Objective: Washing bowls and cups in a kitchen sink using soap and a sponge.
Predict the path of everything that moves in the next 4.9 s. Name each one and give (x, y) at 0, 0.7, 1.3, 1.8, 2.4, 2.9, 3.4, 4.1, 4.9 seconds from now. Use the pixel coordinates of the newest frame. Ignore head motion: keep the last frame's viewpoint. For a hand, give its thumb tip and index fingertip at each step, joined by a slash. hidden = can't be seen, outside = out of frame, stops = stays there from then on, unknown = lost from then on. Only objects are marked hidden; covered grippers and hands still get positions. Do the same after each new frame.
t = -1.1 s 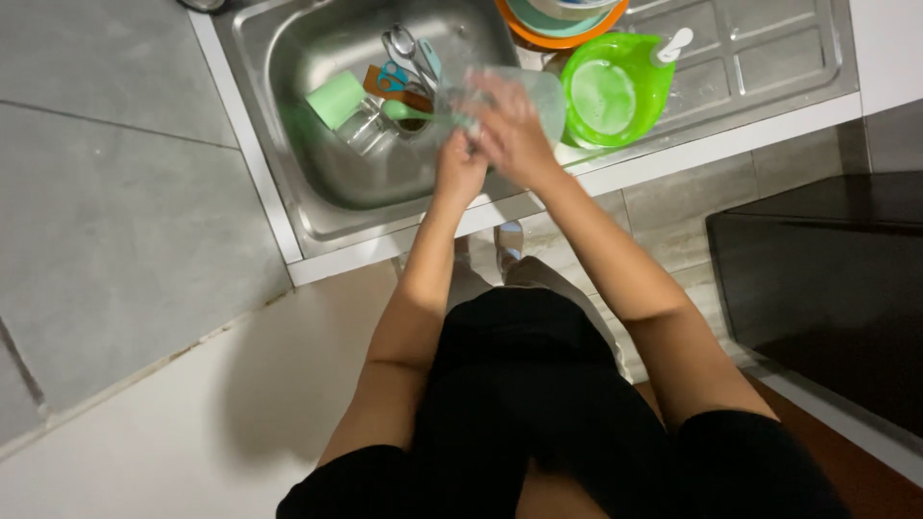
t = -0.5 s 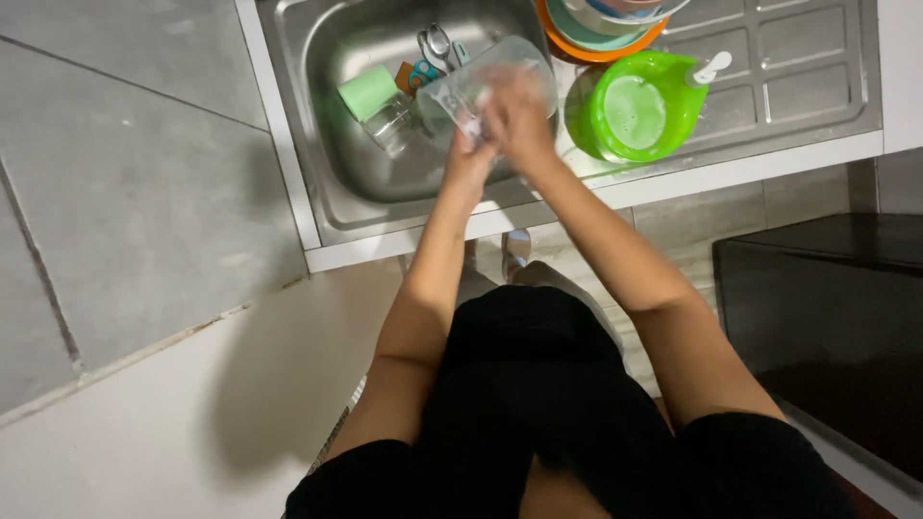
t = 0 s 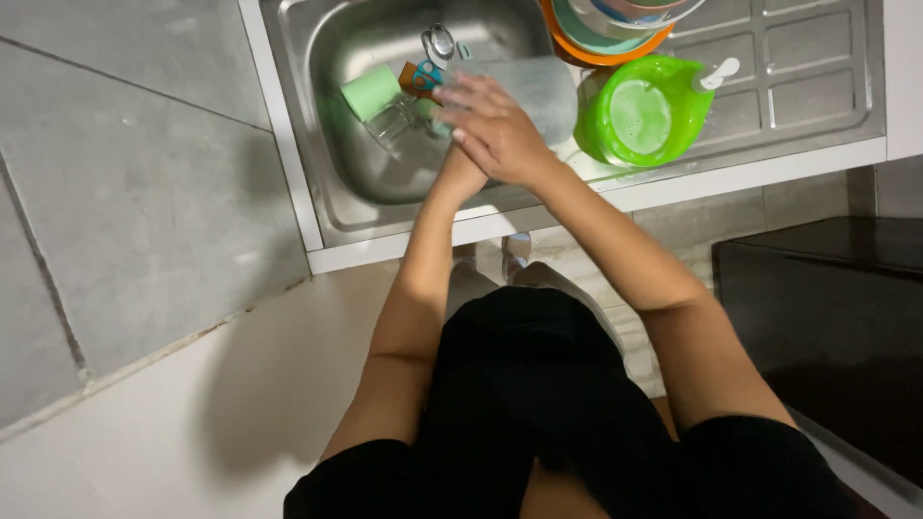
clear plastic container: (508, 101) (496, 87) (482, 87) (495, 102) (494, 75) (480, 60) (498, 115) (516, 152) (485, 91)
yellow-green sponge: hidden hidden (522, 23) (524, 13) (515, 88) (510, 135) (530, 54) (500, 74) hidden
left hand: (500, 140)/(498, 110) (486, 141)/(485, 127) (481, 120)/(485, 100) (452, 120)/(460, 106) (439, 109)/(460, 86) (421, 110)/(441, 91) (434, 128)/(448, 106) (487, 171)/(496, 160) (478, 130)/(480, 114)
right hand: (459, 127)/(447, 108) (446, 120)/(441, 96) (523, 41)/(525, 34) (529, 36)/(518, 24) (464, 150)/(450, 121) (521, 92)/(518, 80) (540, 60)/(530, 60) (498, 64)/(489, 76) (498, 90)/(492, 66)

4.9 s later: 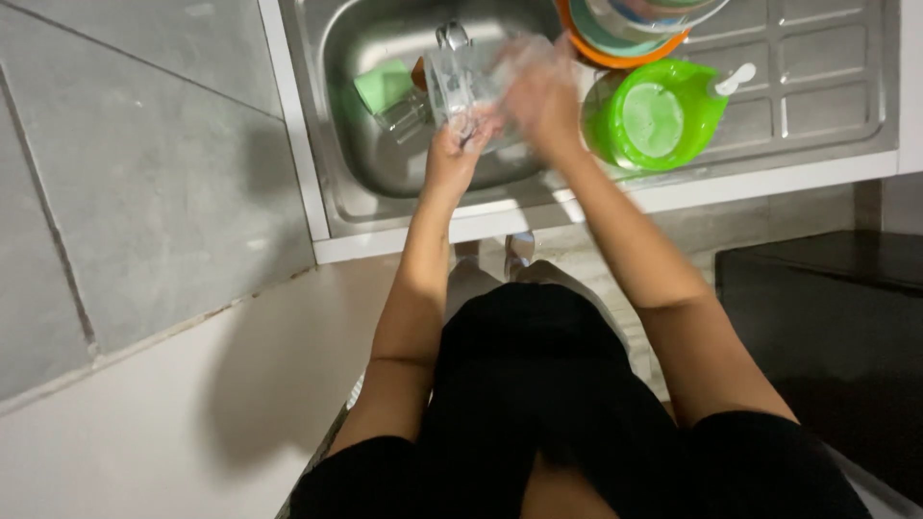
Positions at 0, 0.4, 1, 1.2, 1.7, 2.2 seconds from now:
clear plastic container: (493, 89) (474, 77) (518, 102) (512, 137) (514, 91) (488, 90)
left hand: (485, 129)/(487, 113) (460, 110)/(463, 91) (487, 143)/(494, 120) (494, 164)/(510, 148) (512, 148)/(521, 126) (489, 129)/(490, 104)
right hand: (506, 88)/(501, 65) (514, 104)/(504, 72) (483, 102)/(487, 90) (490, 81)/(494, 89) (488, 60)/(481, 44) (518, 56)/(518, 49)

